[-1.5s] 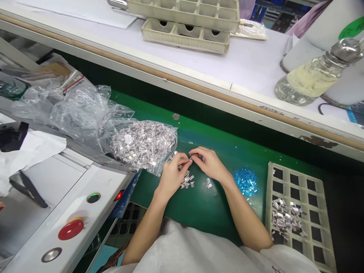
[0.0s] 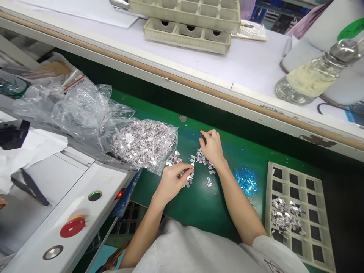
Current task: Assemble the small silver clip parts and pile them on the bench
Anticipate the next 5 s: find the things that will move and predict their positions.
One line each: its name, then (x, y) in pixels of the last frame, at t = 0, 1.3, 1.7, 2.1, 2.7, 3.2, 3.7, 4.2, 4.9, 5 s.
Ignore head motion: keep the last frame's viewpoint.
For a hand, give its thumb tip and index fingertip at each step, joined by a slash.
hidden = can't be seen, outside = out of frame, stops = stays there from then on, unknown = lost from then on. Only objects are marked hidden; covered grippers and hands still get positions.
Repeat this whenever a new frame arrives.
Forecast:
small silver clip: (192, 166) (188, 158) (189, 160) (190, 160) (193, 157) hidden hidden hidden hidden hidden
left hand: (191, 169)/(195, 170) (189, 161)/(186, 161) (188, 160)/(186, 161) (189, 162)/(186, 162) (191, 169)/(190, 166) (188, 172)/(191, 172) (185, 166)/(191, 166) (186, 156)/(185, 155) (187, 157)/(180, 153) (187, 157)/(180, 153)
right hand: (201, 138)/(200, 132) (201, 146)/(198, 147) (193, 156)/(190, 159) (193, 157)/(190, 160) (197, 158)/(193, 157) (199, 142)/(196, 135) (204, 139)/(203, 133) (206, 139)/(203, 136) (192, 151)/(188, 153) (191, 152)/(187, 154)

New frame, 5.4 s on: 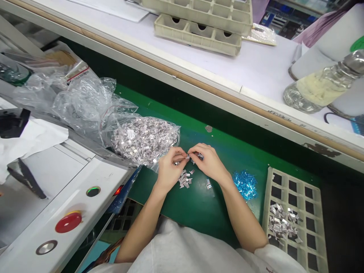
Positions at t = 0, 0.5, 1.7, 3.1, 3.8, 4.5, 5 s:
small silver clip: (188, 157) (198, 152) hidden hidden hidden hidden hidden
left hand: (187, 159)/(183, 155) (192, 171)/(191, 169) (188, 168)/(188, 172) (187, 166)/(187, 164) (190, 179)/(192, 184) (192, 164)/(188, 164) (191, 164)/(188, 164)
right hand: (192, 154)/(188, 156) (202, 155)/(200, 153) (208, 140)/(205, 142) (192, 162)/(187, 162) (207, 141)/(205, 138) (204, 143)/(201, 144) (191, 158)/(188, 161)

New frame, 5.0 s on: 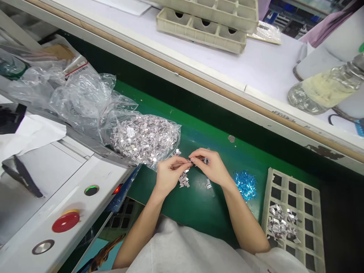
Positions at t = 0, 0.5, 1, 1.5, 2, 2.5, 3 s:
left hand: (192, 164)/(188, 164) (190, 169)/(191, 164) (185, 170)/(186, 174) (191, 167)/(192, 167) (190, 163)/(184, 159) (190, 163)/(184, 160) (190, 165)/(187, 161)
right hand: (192, 158)/(189, 161) (195, 160)/(192, 157) (207, 140)/(205, 134) (205, 138)/(202, 138) (191, 158)/(188, 159) (192, 156)/(188, 156) (194, 161)/(188, 157)

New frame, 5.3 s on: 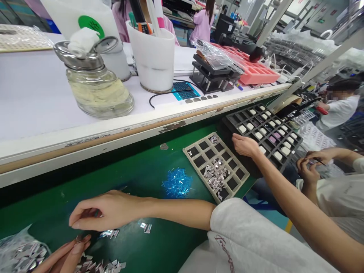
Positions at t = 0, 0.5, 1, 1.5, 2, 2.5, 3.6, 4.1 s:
small silver clip: hidden hidden (69, 232) (71, 234) (80, 232) hidden hidden hidden
right hand: (75, 229)/(74, 228) (74, 231)/(77, 227) (70, 228)/(71, 229) (73, 227)/(70, 232) (81, 226)/(66, 229) (104, 209)/(99, 212) (78, 219)/(77, 223) (82, 234)/(81, 239)

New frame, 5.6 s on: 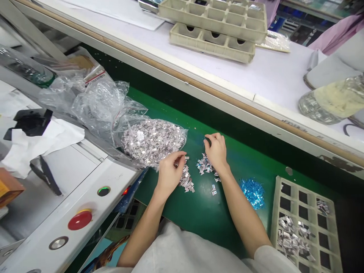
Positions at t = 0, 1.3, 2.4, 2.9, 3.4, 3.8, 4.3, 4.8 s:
left hand: (184, 157)/(187, 155) (191, 158)/(192, 156) (184, 158)/(187, 157) (192, 160)/(194, 160) (191, 160)/(187, 156) stops
right hand: (206, 139)/(203, 137) (196, 153)/(191, 153) (206, 140)/(204, 135) (206, 141)/(203, 142) (195, 156)/(192, 159) (195, 155)/(193, 157) (194, 156)/(192, 157) (197, 159)/(193, 155)

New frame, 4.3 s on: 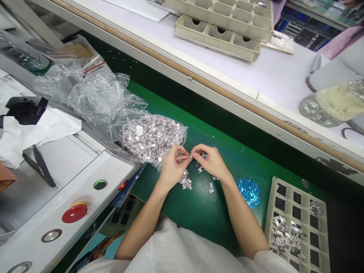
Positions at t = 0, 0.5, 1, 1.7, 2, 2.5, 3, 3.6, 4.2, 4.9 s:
left hand: (191, 158)/(184, 153) (190, 160)/(187, 155) (180, 154)/(181, 155) (191, 157)/(190, 157) (192, 156)/(190, 155) (192, 157)/(190, 157) (184, 157)/(185, 154) (178, 159)/(180, 160) (187, 157)/(186, 157) (191, 155)/(189, 155)
right hand: (193, 154)/(191, 155) (196, 157)/(192, 153) (202, 147)/(201, 146) (205, 138)/(202, 138) (200, 147)/(197, 148) (194, 152)/(193, 154) (197, 155)/(195, 150) (204, 140)/(201, 134) (202, 138)/(200, 133) (205, 141)/(202, 142)

